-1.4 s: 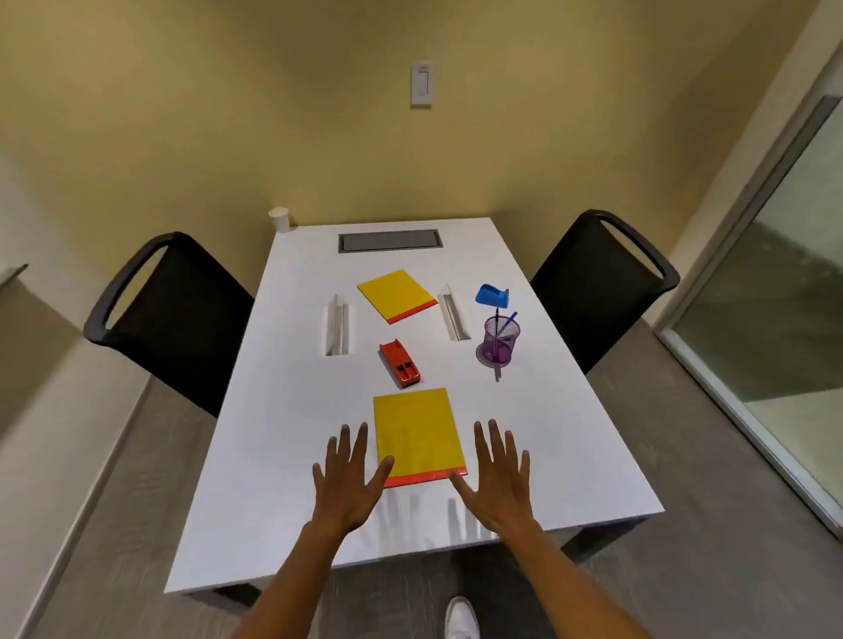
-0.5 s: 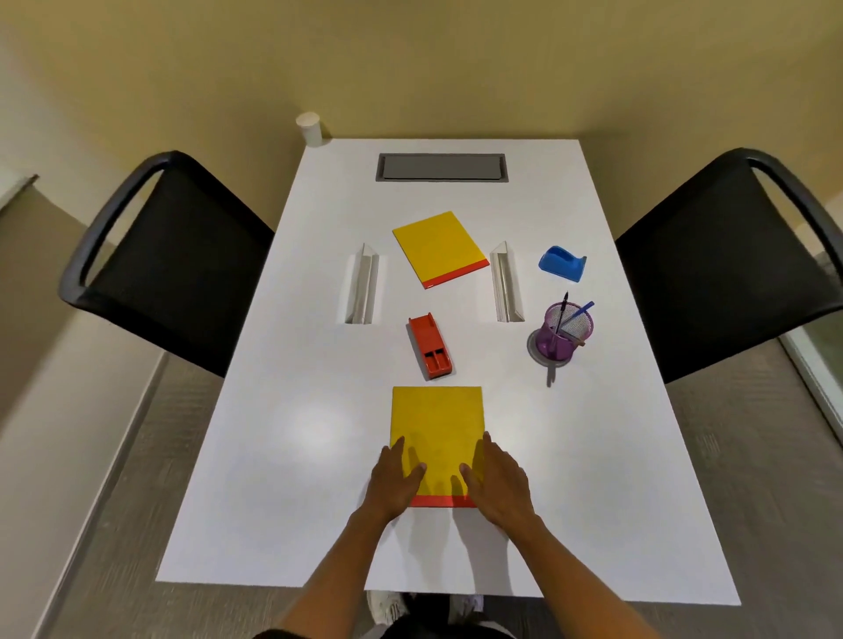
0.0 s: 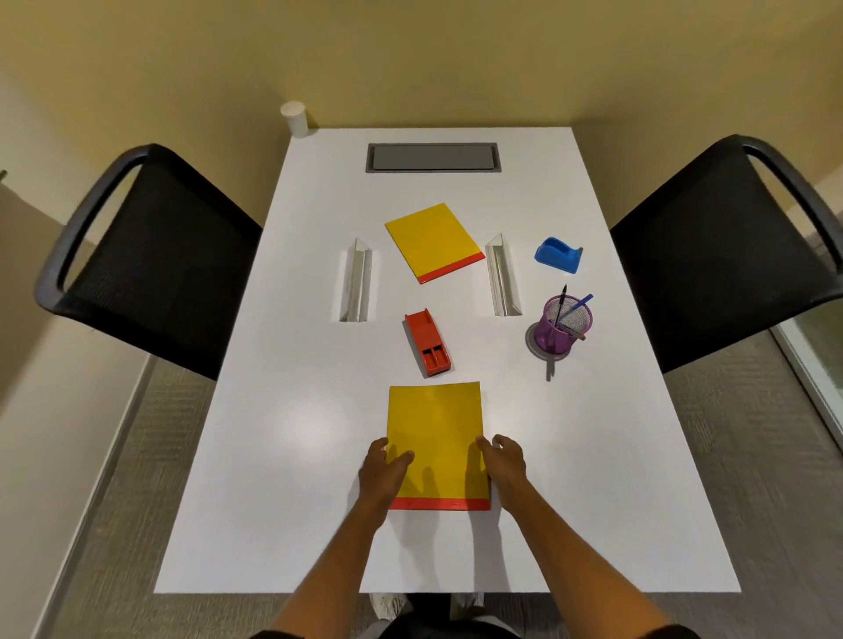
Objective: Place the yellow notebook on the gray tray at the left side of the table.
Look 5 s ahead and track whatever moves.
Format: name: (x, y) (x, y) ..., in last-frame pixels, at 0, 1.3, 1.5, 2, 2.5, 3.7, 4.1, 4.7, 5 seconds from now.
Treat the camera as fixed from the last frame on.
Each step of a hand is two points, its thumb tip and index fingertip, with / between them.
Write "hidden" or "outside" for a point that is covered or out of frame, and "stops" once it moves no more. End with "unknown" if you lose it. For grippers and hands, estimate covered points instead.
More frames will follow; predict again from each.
yellow notebook with red spine: (437, 444) (347, 456) (272, 488) outside outside outside (66, 129) (202, 86) (248, 71)
left hand: (410, 451)/(389, 439) (315, 521)/(316, 519) (248, 566)/(253, 552) outside outside outside (22, 155)/(31, 148) (173, 109)/(175, 99) (221, 97)/(221, 85)
right hand: (480, 436)/(493, 439) (386, 470)/(384, 450) (306, 511)/(310, 474) (98, 618)/(118, 580) (2, 571)/(20, 546) (17, 230)/(34, 223) (94, 147)/(107, 142) (221, 108)/(231, 103) (260, 94)/(276, 95)

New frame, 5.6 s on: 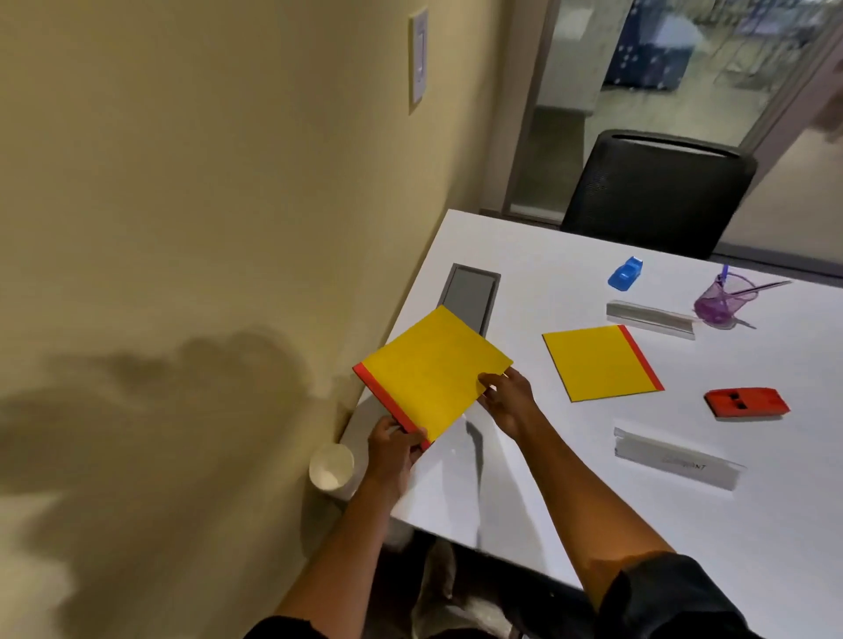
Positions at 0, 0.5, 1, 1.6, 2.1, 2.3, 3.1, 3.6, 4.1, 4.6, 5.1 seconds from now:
yellow notebook with red spine: (432, 374) (436, 347) (429, 341) (422, 340) (422, 340) (423, 335) (416, 332) stops
left hand: (427, 438)/(415, 421) (453, 373)/(438, 370) (451, 361)/(441, 363) (434, 353)/(424, 348) (438, 369)/(419, 347) (443, 366)/(422, 340) (502, 395)/(486, 358) (541, 394)/(531, 363) (580, 390)/(569, 361) (578, 393)/(569, 373) (579, 374)/(569, 367)
right hand: (479, 384)/(484, 363) (471, 343)/(486, 317) (463, 329)/(471, 315) (461, 330)/(457, 320) (461, 328)/(469, 317) (467, 331)/(479, 319) (545, 380)/(585, 362) (599, 372)/(635, 366) (627, 358)/(655, 354) (639, 355)/(656, 354) (650, 347)/(647, 349)

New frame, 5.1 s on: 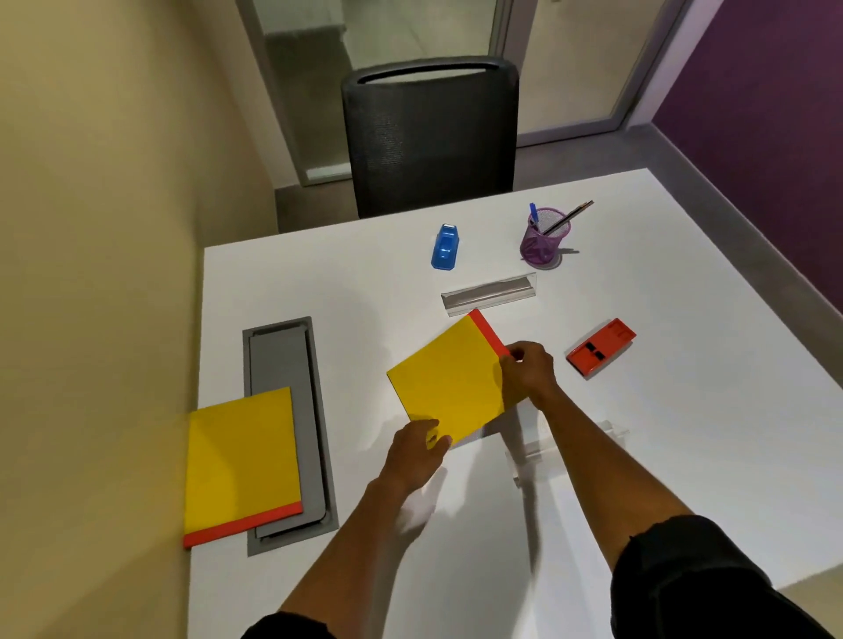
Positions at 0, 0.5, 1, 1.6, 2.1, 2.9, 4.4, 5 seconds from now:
yellow notebook with red spine: (454, 378) (428, 371) (323, 417) (275, 473) (249, 464) (234, 452) (236, 432) (237, 435)
left hand: (447, 437)/(435, 421) (412, 435)/(419, 442) (304, 486)/(293, 464) (228, 546)/(228, 514) (205, 552)/(212, 536) (224, 519)/(215, 522) (186, 509)/(205, 507) (181, 513)/(211, 509)
right hand: (505, 355)/(502, 353) (476, 373)/(469, 367) (348, 469)/(357, 435) (332, 490)/(338, 473) (302, 499)/(312, 474) (288, 463)/(283, 469) (246, 434)/(247, 405) (252, 400)/(251, 370)

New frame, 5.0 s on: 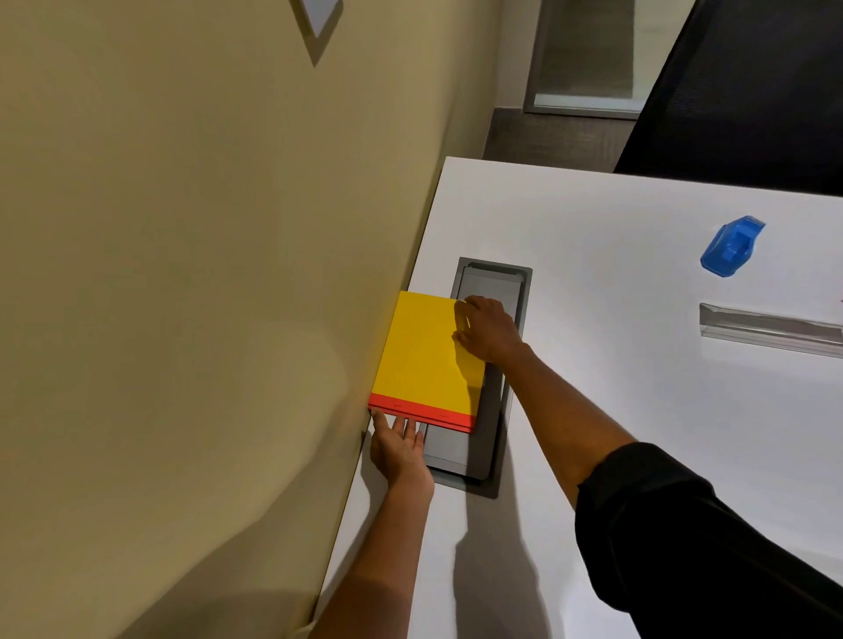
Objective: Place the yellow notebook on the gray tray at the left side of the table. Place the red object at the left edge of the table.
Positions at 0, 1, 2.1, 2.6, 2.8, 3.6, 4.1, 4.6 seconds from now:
left hand: (377, 413)/(392, 417) (383, 410)/(389, 414) (488, 480)/(447, 424) outside/(519, 565) outside outside outside outside
right hand: (455, 334)/(461, 303) (491, 356)/(513, 340) (505, 423)/(539, 369) (597, 608)/(668, 537) outside outside outside outside

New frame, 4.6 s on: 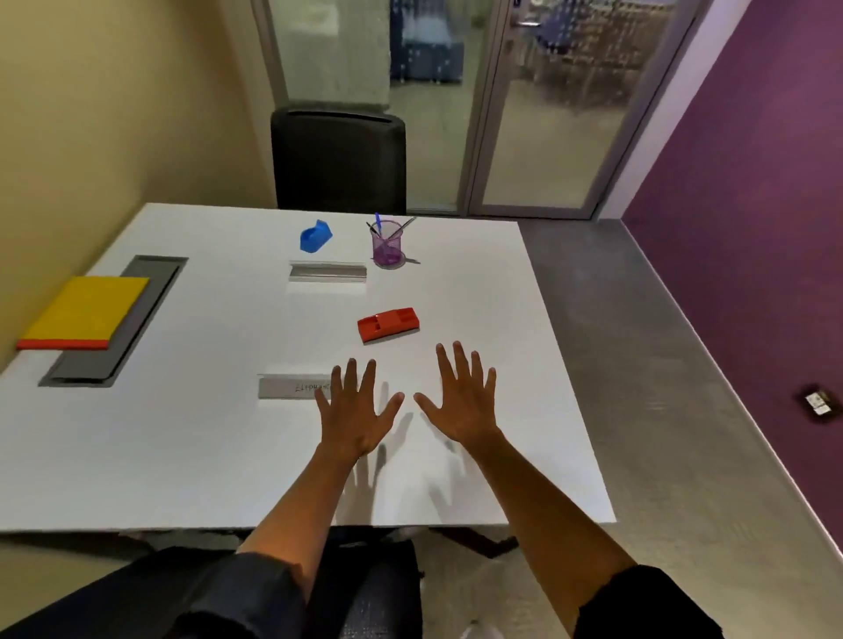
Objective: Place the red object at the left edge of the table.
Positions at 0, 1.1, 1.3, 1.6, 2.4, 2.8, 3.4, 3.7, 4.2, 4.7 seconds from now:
red plastic holder: (389, 324) (380, 328) (378, 331) (369, 328) (154, 417) (5, 503) outside outside (11, 418) (5, 407)
left hand: (398, 392)/(369, 360) (381, 334)/(346, 322) (371, 341)/(335, 328) (354, 349)/(315, 338) (5, 584)/outside outside outside outside outside outside
right hand: (414, 392)/(443, 344) (399, 331)/(389, 305) (398, 334)/(393, 316) (388, 333)/(387, 317) (188, 445)/(182, 406) (35, 543)/(36, 485) outside outside outside/(9, 407) outside

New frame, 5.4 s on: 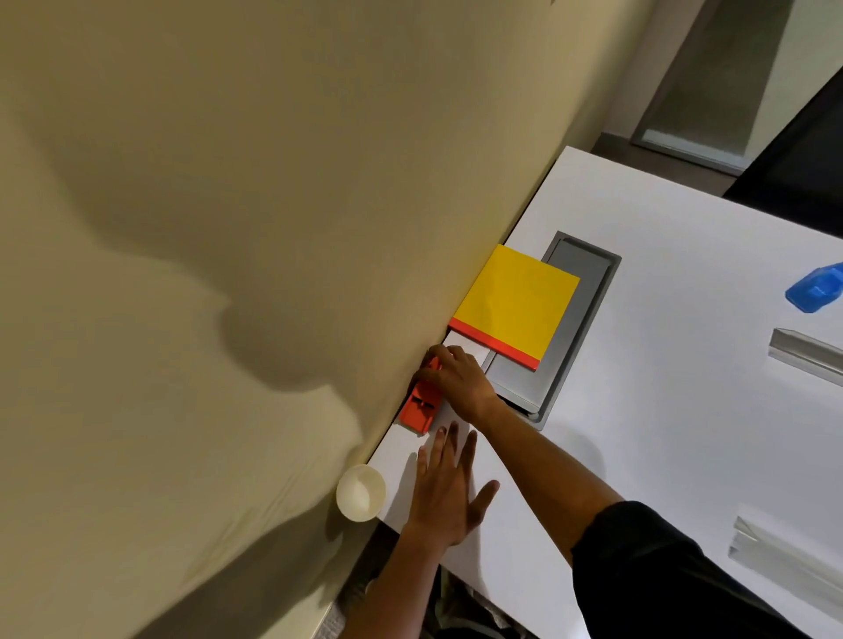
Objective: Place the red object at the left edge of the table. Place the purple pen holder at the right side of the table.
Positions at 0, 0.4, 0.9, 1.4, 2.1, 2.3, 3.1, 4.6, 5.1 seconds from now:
left hand: (498, 479)/(473, 425) (495, 480)/(468, 428) (484, 494)/(457, 435) (498, 534)/(471, 453) outside outside unknown
right hand: (441, 396)/(417, 367) (439, 402)/(423, 365) (462, 389)/(449, 354) (501, 452)/(537, 396) outside outside unknown

